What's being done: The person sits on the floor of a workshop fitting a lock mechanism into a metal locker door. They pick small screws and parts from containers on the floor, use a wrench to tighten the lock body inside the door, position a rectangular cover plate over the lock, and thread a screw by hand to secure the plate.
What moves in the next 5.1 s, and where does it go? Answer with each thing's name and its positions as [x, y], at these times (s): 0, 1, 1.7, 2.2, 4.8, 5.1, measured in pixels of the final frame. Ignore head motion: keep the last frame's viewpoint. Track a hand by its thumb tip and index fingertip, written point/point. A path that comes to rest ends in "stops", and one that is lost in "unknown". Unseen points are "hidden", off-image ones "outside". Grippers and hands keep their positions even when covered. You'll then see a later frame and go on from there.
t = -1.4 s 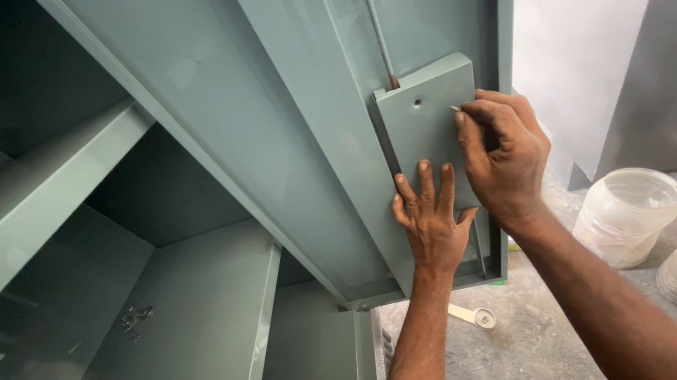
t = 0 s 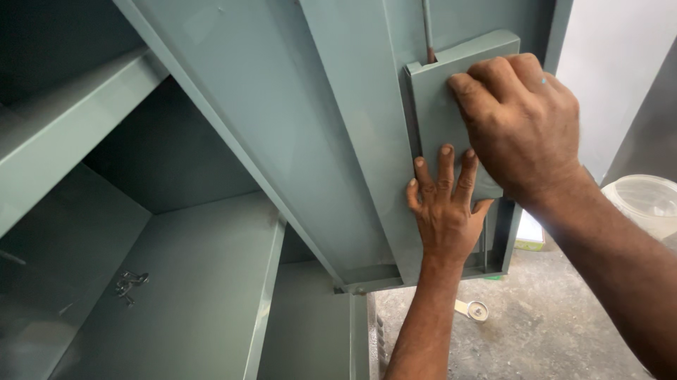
left hand: [495, 201]/[473, 153] [494, 202]/[474, 154] [493, 201]/[476, 155] [480, 204]/[471, 156] [497, 200]/[462, 171] [493, 201]/[461, 154]
right hand: [457, 88]/[460, 76] [453, 87]/[465, 82] [458, 84]/[469, 82] [493, 129]/[506, 105] unknown

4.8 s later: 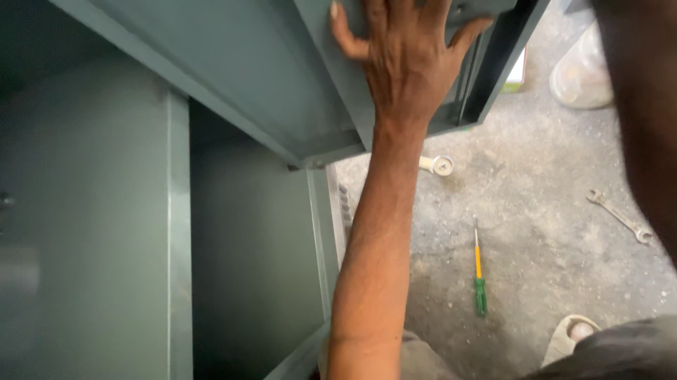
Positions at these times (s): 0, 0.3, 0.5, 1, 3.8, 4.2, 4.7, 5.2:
small metal screw: hidden hidden hidden hidden hidden hidden [456, 57] [447, 36]
left hand: [489, 15]/outside [482, 17]/outside [480, 16]/outside [481, 15]/outside [471, 139]/[489, 128] [453, 83]/[417, 43] [421, 55]/[413, 19] [423, 49]/[422, 12]

